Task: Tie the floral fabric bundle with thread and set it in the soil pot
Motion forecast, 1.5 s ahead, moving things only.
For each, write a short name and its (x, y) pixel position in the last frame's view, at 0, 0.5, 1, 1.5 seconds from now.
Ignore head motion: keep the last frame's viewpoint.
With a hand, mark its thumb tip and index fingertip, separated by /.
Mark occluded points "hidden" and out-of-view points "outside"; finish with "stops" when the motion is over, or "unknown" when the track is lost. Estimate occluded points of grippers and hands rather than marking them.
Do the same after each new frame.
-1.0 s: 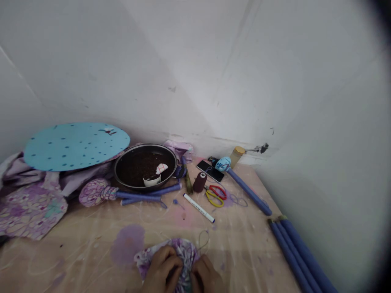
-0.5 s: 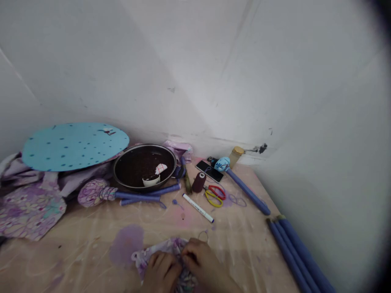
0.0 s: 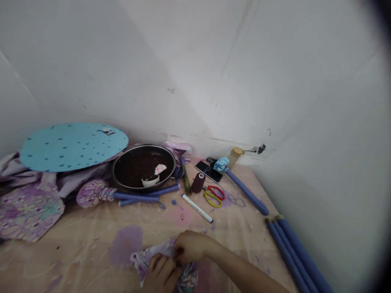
gathered floral fabric bundle: (178, 265) (181, 261) (182, 260) (180, 256)
needle with dark thread: (198, 235) (195, 233) (211, 227) (197, 237)
right hand: (180, 263)/(176, 264) (193, 210)/(192, 220) (224, 198)/(222, 194) (186, 271)/(183, 278)

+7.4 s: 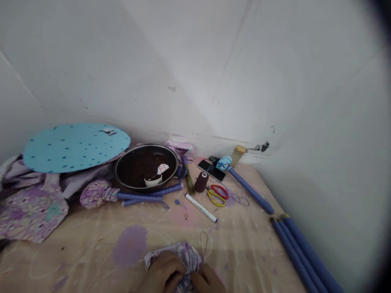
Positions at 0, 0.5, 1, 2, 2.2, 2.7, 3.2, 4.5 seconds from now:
gathered floral fabric bundle: (186, 265) (186, 264) (185, 265) (184, 270) (186, 276) (187, 278) (188, 267) (183, 268)
left hand: (179, 274)/(184, 279) (179, 275)/(185, 280) (181, 271)/(183, 281) (182, 274)/(182, 284) (183, 274)/(184, 282) (184, 276)/(183, 280) (182, 274)/(184, 282) (167, 268)/(178, 268)

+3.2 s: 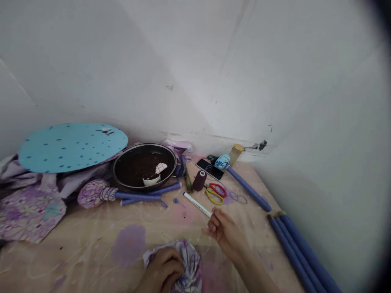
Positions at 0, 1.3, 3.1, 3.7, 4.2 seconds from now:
needle with dark thread: (203, 234) (201, 243) stops
left hand: (180, 271)/(182, 279) (165, 266)/(176, 265) (175, 270)/(182, 273) (175, 270)/(181, 273) (176, 277)/(182, 274)
right hand: (214, 208)/(215, 216) (182, 285)/(181, 278) (196, 270)/(193, 277) (197, 273)/(195, 279) (194, 271)/(190, 277)

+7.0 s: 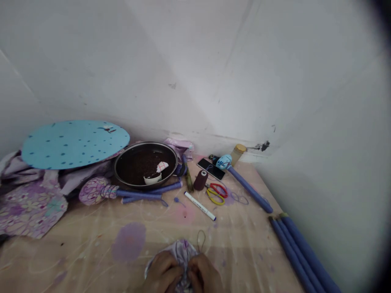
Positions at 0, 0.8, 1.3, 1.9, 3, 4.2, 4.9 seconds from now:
gathered floral fabric bundle: (185, 263) (187, 275) (187, 266) (187, 267) (184, 267) (186, 270) (186, 271)
left hand: (183, 275)/(186, 276) (181, 274)/(183, 277) (179, 275)/(182, 277) (180, 277)/(184, 280) (177, 264)/(185, 266) (176, 273)/(184, 274) (177, 270)/(183, 274)
right hand: (195, 274)/(191, 274) (185, 264)/(183, 273) (199, 215)/(196, 226) (218, 223)/(213, 218) (184, 277)/(190, 279) (197, 273)/(191, 279) (196, 275)/(191, 277)

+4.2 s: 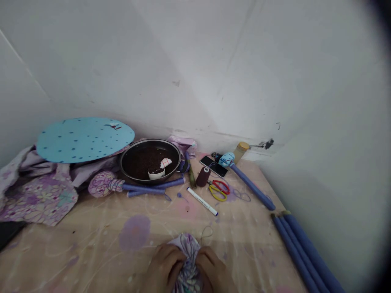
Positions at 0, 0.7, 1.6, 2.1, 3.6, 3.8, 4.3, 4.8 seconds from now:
gathered floral fabric bundle: (189, 260) (189, 261) (189, 261) (189, 261) (187, 269) (188, 270) stops
right hand: (199, 264)/(193, 268) (198, 265)/(193, 267) (196, 263)/(192, 264) (197, 268)/(193, 270) (190, 252)/(184, 256) (189, 255)/(185, 257) (187, 261)/(184, 256) (185, 262)/(184, 255)

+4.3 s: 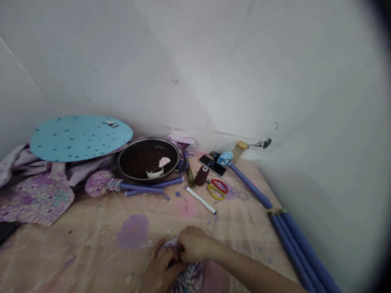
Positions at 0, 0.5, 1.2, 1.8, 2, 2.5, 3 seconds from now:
gathered floral fabric bundle: (186, 270) (187, 271) (187, 272) (188, 261) stops
needle with dark thread: (208, 233) (208, 234) (203, 230) (197, 227) (205, 227) (210, 236) (207, 232)
left hand: (180, 262)/(186, 265) (180, 268)/(186, 268) (180, 272)/(188, 268) (179, 270)/(187, 267) (179, 272)/(188, 266) (178, 264)/(187, 259) (178, 265)/(185, 271)
right hand: (185, 259)/(182, 254) (183, 260)/(182, 254) (184, 261)/(182, 258) (197, 208)/(199, 214) (218, 199)/(217, 202) (225, 215)/(221, 215) (218, 220)/(213, 218)

